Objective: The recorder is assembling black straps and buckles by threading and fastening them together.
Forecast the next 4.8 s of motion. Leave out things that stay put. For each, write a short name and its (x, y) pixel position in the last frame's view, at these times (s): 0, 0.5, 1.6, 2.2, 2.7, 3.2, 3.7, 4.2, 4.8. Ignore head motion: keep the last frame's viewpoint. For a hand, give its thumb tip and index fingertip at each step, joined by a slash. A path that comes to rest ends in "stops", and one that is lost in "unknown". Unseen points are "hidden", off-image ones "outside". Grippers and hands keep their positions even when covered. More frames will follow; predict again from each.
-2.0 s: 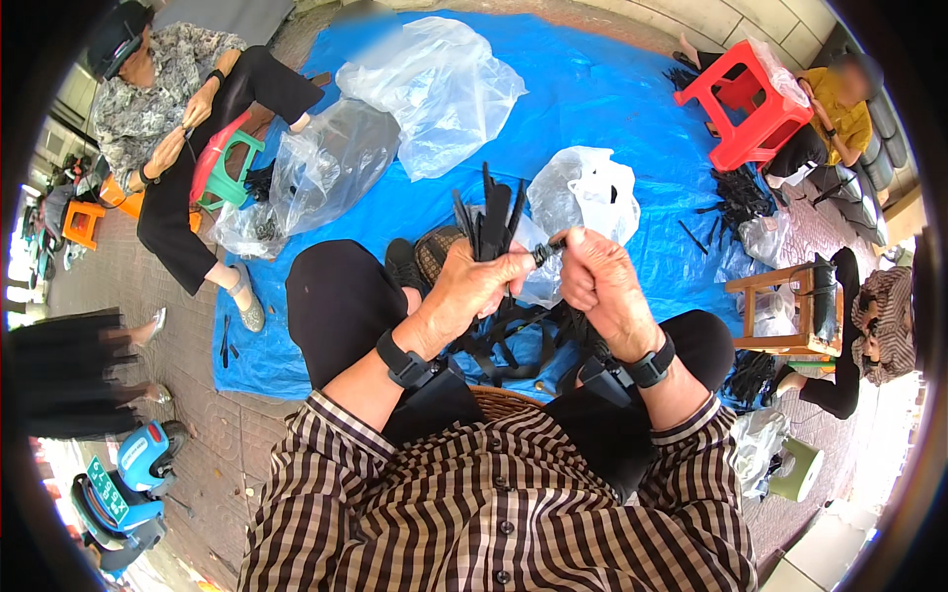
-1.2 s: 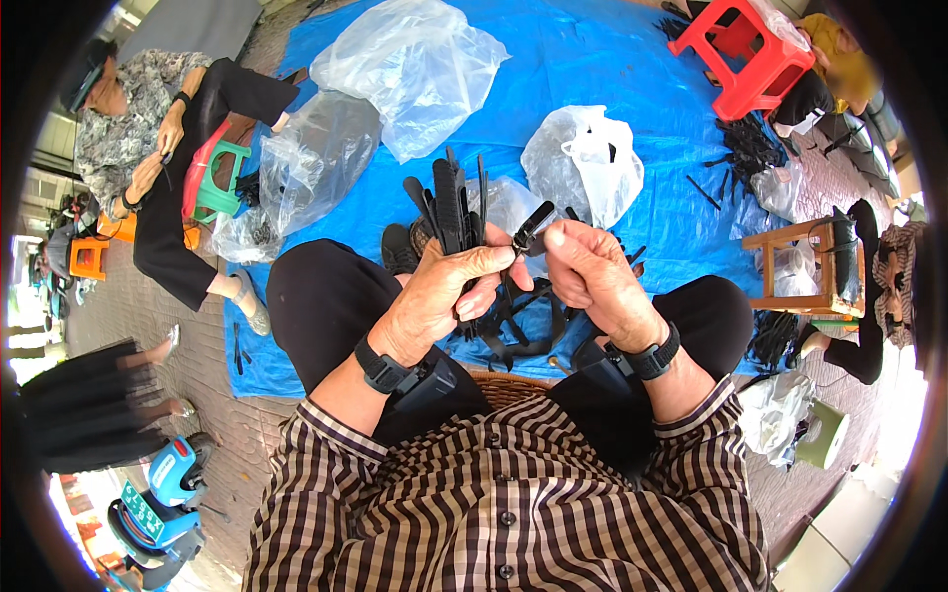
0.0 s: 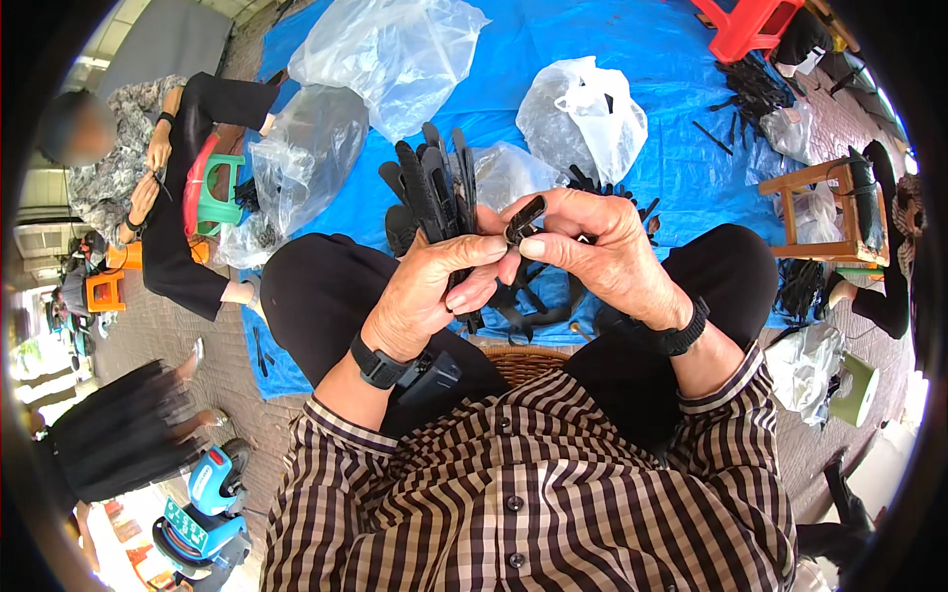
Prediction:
bundle of black straps: (437, 200) (462, 239) (433, 196) (466, 213) (467, 212) (463, 210) (483, 218) (449, 204) (493, 231)
black strap with metal buckle: (517, 231) (521, 212) (535, 230) (533, 242) (534, 238) (529, 249) (536, 315) (525, 260) (532, 263)
left hand: (495, 236)/(507, 235) (508, 238)/(497, 235) (488, 221)/(497, 215) (524, 250)/(523, 249) (517, 249)/(513, 246) (516, 258)/(518, 245) (519, 255)/(513, 248) (479, 221)/(478, 210) (512, 264)/(502, 270)
right hand: (525, 249)/(512, 219) (514, 237)/(524, 225) (542, 239)/(528, 226) (553, 231)/(520, 226) (552, 224)/(529, 215) (533, 256)/(521, 234) (513, 287)/(518, 298) (527, 279)/(528, 241) (541, 275)/(529, 251)

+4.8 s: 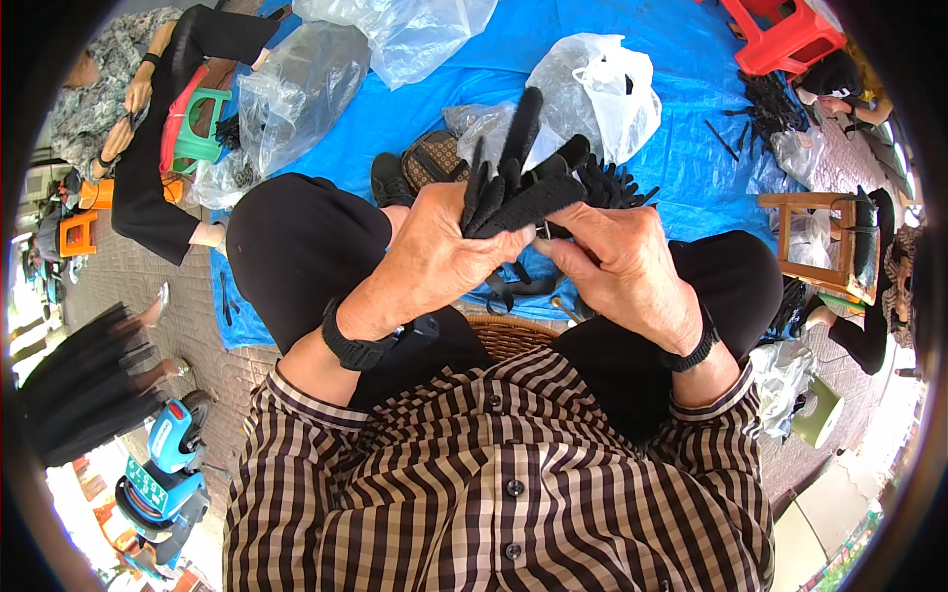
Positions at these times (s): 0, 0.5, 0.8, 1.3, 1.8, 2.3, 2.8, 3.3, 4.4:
bundle of black straps: (511, 189) (468, 162) (459, 158) (435, 154) (488, 176) (490, 193) (487, 183) (507, 190) (498, 185)
black strap with metal buckle: (548, 231) (553, 227) (550, 226) (550, 223) (565, 223) (559, 246) (557, 246) (552, 253) (554, 253)
left hand: (527, 229)/(514, 233) (526, 227)/(522, 223) (522, 224)/(521, 222) (522, 215)/(504, 226) (548, 236)/(538, 225) (547, 251)/(531, 240) (537, 242)/(524, 244) (541, 256)/(533, 252) (535, 255)/(529, 255)
right hand: (555, 245)/(547, 217) (551, 251)/(549, 219) (548, 250)/(541, 212) (552, 244)/(543, 207) (571, 237)/(568, 204) (557, 262)/(563, 231) (564, 269)/(556, 236) (560, 256)/(554, 239) (566, 252)/(558, 237)

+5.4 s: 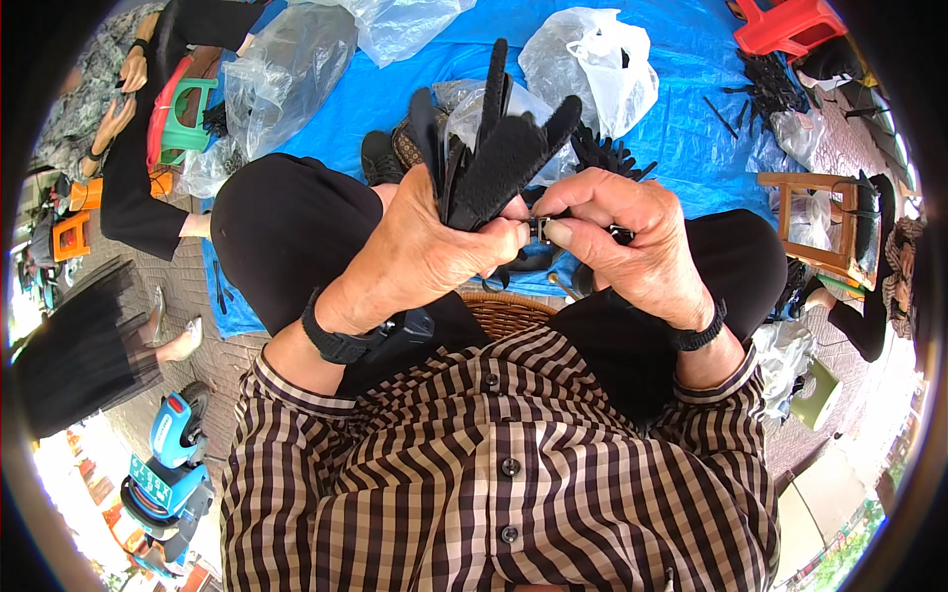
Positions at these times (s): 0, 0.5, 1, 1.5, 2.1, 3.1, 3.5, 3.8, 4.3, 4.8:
bundle of black straps: (489, 166) (493, 172) (479, 155) (507, 163) (461, 142) (488, 132) (472, 139) (489, 142) (480, 146) (494, 150)
black strap with metal buckle: (541, 228) (545, 221) (536, 215) (539, 213) (551, 191) (562, 178) (548, 183) (543, 177) (544, 182) (545, 187)
left hand: (526, 232)/(521, 225) (520, 220)/(516, 221) (517, 214)/(523, 225) (516, 217)/(500, 229) (520, 188)/(532, 193) (541, 199)/(532, 196) (540, 204)/(531, 202) stops
right hand: (556, 232)/(547, 216) (546, 237)/(542, 200) (541, 231)/(554, 219) (539, 227)/(547, 207) (563, 186)/(549, 181) (577, 177)/(551, 177) (574, 169)/(549, 158) (567, 161)/(553, 155) (553, 172)/(563, 162) (548, 174)/(555, 166)

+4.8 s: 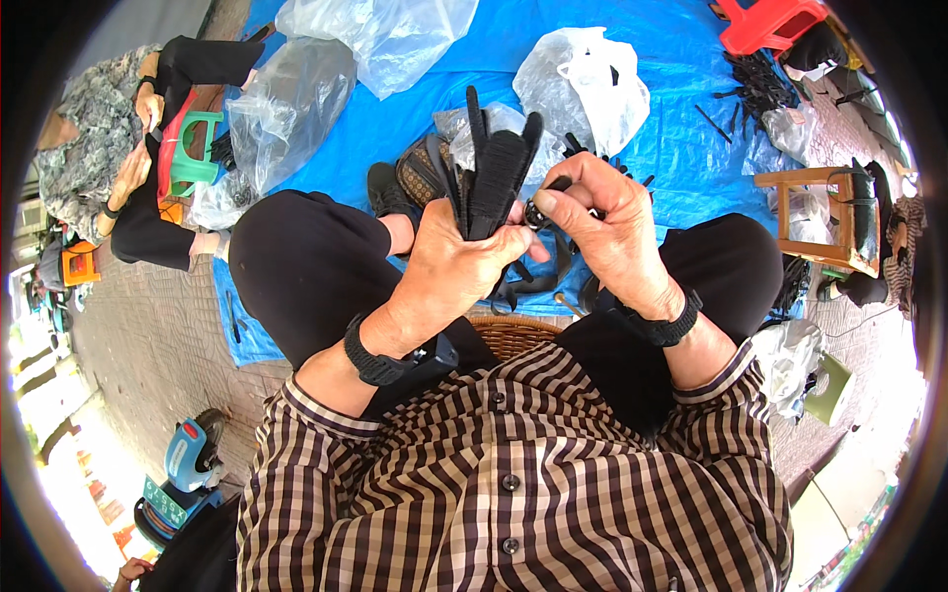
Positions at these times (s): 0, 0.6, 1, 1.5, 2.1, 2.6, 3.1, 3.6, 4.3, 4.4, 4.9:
bundle of black straps: (489, 181) (433, 185) (452, 197) (477, 206) (482, 180) (465, 165) (460, 157) (484, 171) (469, 231) (478, 227) (460, 247)
black strap with metal buckle: (539, 212) (531, 200) (540, 204) (555, 211) (533, 180) (530, 173) (526, 174) (533, 183) (516, 197) (525, 196) (509, 227)
left hand: (528, 229)/(523, 224) (506, 217)/(506, 202) (521, 223)/(516, 210) (546, 238)/(544, 235) (532, 206)/(529, 196) (528, 191)/(533, 185) (525, 185)/(526, 181) (533, 198)/(537, 204) (532, 230)/(509, 225) (536, 233)/(516, 218) (531, 257)/(510, 245)
right hand: (541, 200)/(547, 191) (571, 172)/(536, 182) (559, 179)/(560, 220) (572, 173)/(583, 202) (561, 165)/(547, 161) (553, 170)/(550, 186) (549, 172)/(539, 188) (557, 166)/(552, 184) (556, 197)/(542, 209) (552, 198)/(548, 208) (542, 221)/(532, 230)

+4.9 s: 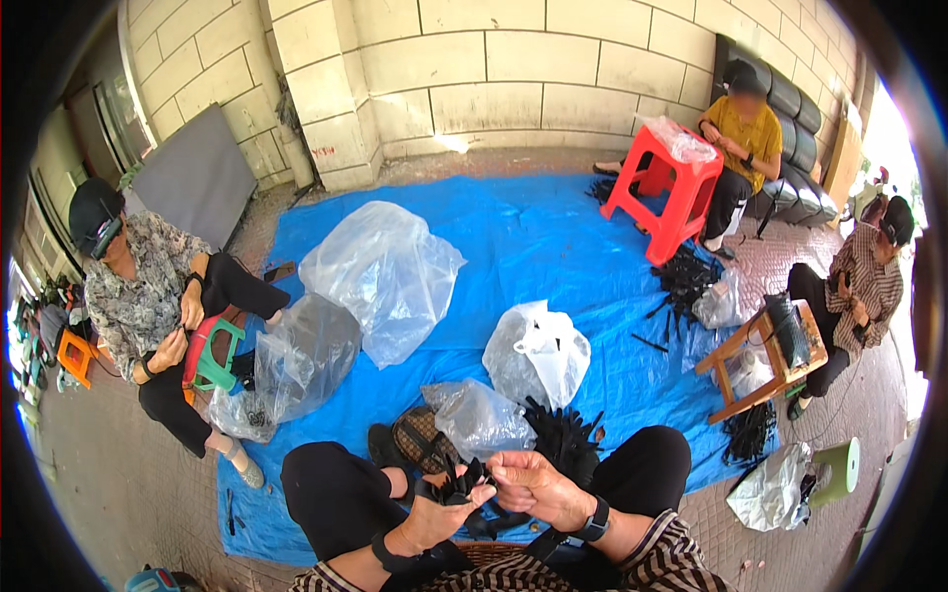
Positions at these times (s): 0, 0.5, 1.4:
bundle of black straps: (449, 487) (437, 516) (442, 457)
left hand: (495, 490)/(482, 485) (479, 499)/(469, 498) (484, 491)/(478, 491)

